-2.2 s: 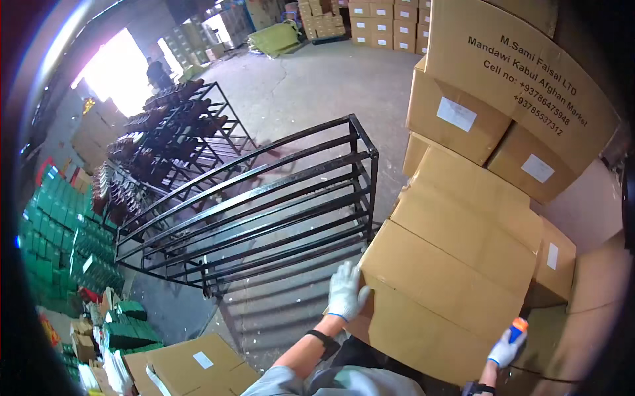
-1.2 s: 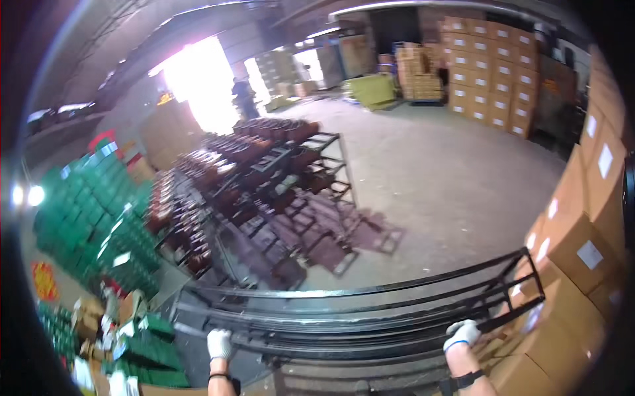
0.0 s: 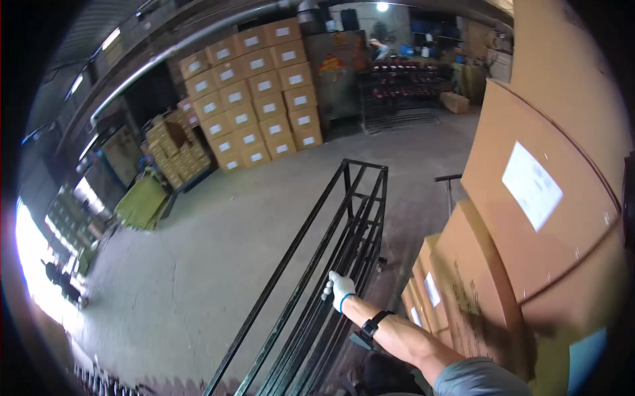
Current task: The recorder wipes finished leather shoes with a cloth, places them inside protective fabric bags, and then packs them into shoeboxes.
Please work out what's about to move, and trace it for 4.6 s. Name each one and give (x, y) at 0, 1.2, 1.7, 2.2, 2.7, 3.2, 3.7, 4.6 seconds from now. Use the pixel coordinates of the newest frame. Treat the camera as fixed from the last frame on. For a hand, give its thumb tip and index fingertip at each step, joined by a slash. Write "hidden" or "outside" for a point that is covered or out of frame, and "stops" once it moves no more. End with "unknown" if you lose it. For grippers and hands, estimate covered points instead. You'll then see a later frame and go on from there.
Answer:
empty black metal rack: (322, 277) (456, 179) (504, 144) hidden hidden hidden hidden hidden
left hand: outside (329, 179)/(325, 187) (485, 154)/(486, 154) (438, 229)/(439, 235) (392, 266)/(394, 266) (376, 362)/(378, 363) outside unknown
right hand: (330, 272)/(330, 278) (456, 159)/(455, 159) (474, 170)/(475, 174) (368, 282)/(369, 283) (325, 284)/(326, 285) (294, 381)/(292, 381) outside/(278, 393) unknown

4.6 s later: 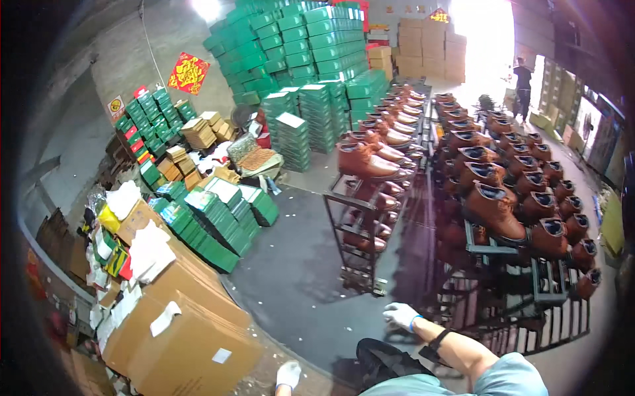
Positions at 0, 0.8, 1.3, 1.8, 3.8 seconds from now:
black rack loaded with shoes: (382, 188) (383, 178) (381, 159) (391, 182) (360, 171)
left hand: (297, 369)/(297, 368) (290, 247)/(290, 249) (346, 132)/(352, 141) (394, 127)/(403, 134) (192, 284)/(190, 287)
right hand: (382, 314)/(381, 311) (359, 221)/(356, 226) (338, 222)/(345, 229) (332, 223)/(337, 233) (183, 264)/(184, 268)

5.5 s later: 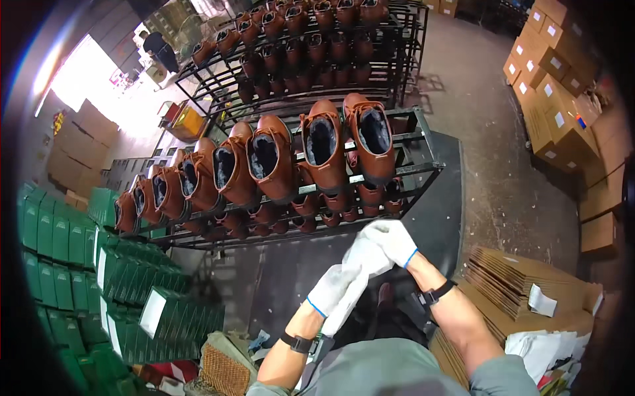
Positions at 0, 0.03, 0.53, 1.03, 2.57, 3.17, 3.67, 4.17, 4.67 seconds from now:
brown leather shoe: (370, 137) (370, 137) (370, 137) (403, 206) (366, 276) (398, 158) (397, 147) stops
brown leather shoe: (323, 145) (323, 145) (323, 145) (323, 145) (323, 145) (323, 145) (323, 145) (367, 283) (344, 294)
bunch of white fabric bags: (355, 272) (355, 270) (335, 266) (328, 268) (331, 267) (324, 264) (305, 270) (298, 274) (299, 256)
white fabric bag: hidden hidden (364, 254) (339, 271) (375, 244) (397, 143) (391, 133) stops
white fabric bag: hidden hidden hidden hidden hidden hidden (325, 270) (313, 278) (323, 248)
left hand: (358, 267)/(363, 280) (357, 267)/(363, 279) (322, 261)/(326, 257) (322, 265)/(320, 255) (337, 277)/(340, 271) (300, 253)/(316, 258) (283, 271)/(290, 267) (293, 270)/(295, 263) (307, 263)/(309, 256)
right hand: (368, 237)/(367, 223) (369, 231)/(369, 220) (391, 245)/(400, 237) (441, 217)/(433, 216) (370, 292)/(371, 278) (400, 180)/(401, 168) (335, 218)/(337, 195) (401, 263)/(392, 265) (363, 310)/(362, 309)

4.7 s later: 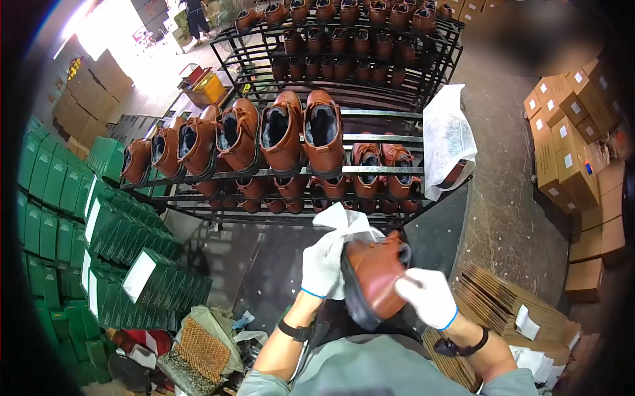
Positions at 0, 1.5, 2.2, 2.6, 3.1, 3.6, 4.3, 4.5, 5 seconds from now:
brown leather shoe: (375, 277) (411, 140) stops
brown leather shoe: (322, 134) (322, 134) (327, 128) (333, 273) (329, 281) (349, 137) hidden hidden hidden
white fabric bag: (355, 230) (411, 125) stops
white fabric bag: hidden (311, 258) (316, 248) (301, 239) (306, 242) (351, 127) hidden hidden hidden
left hand: (343, 241)/(344, 235) (270, 251)/(285, 254) (294, 244)/(296, 236) (294, 248)/(297, 239) (315, 257)/(318, 247) (312, 228)/(317, 216) (478, 323)/(482, 319) (512, 350)/(518, 346) (529, 368)/(520, 363)
right hand: (401, 292)/(398, 292) (337, 216)/(347, 209) (330, 155)/(339, 145) (381, 264)/(375, 272) (340, 281)/(343, 279) (353, 180)/(349, 171) (502, 361)/(511, 366) (507, 369)/(504, 373) (500, 370)/(506, 370)

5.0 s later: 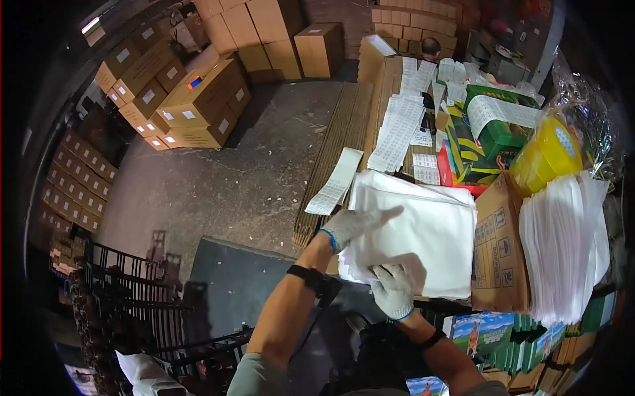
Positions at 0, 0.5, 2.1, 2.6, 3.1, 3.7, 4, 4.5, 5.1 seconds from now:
bunch of white fabric bags: (402, 238) (262, 378) outside outside outside outside outside outside outside
left hand: (373, 213)/(372, 218) (274, 369)/(282, 360) outside outside outside outside outside outside outside
right hand: (370, 281)/(372, 269) (280, 390)/(282, 323) outside outside outside outside outside outside outside

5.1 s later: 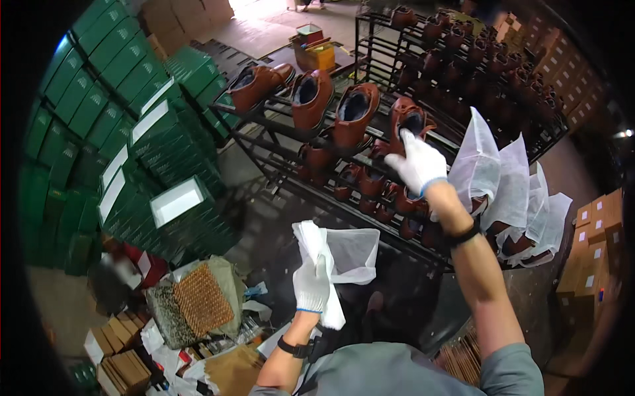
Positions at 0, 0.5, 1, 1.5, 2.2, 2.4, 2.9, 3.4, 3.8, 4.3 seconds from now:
brown leather shoe: (407, 127) (362, 276) (370, 273) (378, 258) (423, 162) stops
brown leather shoe: (355, 116) (355, 116) (355, 116) (355, 116) (355, 116) (355, 116) (347, 249) (329, 261) (357, 174) (384, 133)
bunch of white fabric bags: (319, 267) (315, 261) (339, 256) (340, 267) (314, 252) (290, 254) (280, 254) (301, 241) stops
white fabric bag: (352, 255) (326, 243) (363, 249) (376, 235) (428, 152) stops
white fabric bag: hidden hidden hidden hidden (340, 242) (325, 241) (299, 250) (322, 229) (352, 165) (384, 124)
left hand: (321, 257)/(319, 251) (322, 263)/(319, 253) (344, 258)/(338, 255) (348, 278)/(347, 266) (301, 242)/(309, 241) (287, 244)/(289, 241) (278, 246)/(279, 240) (301, 244)/(304, 233) (306, 250)/(311, 246) (281, 229)/(292, 229)
right hand: (393, 158)/(405, 138) (387, 284)/(388, 288) (371, 303)/(375, 303) (395, 258)/(394, 252) (354, 238)/(362, 235) (338, 163)/(350, 133) (382, 257)/(389, 263) (330, 255)/(338, 256) (361, 216)/(368, 212) (317, 228)/(326, 225)

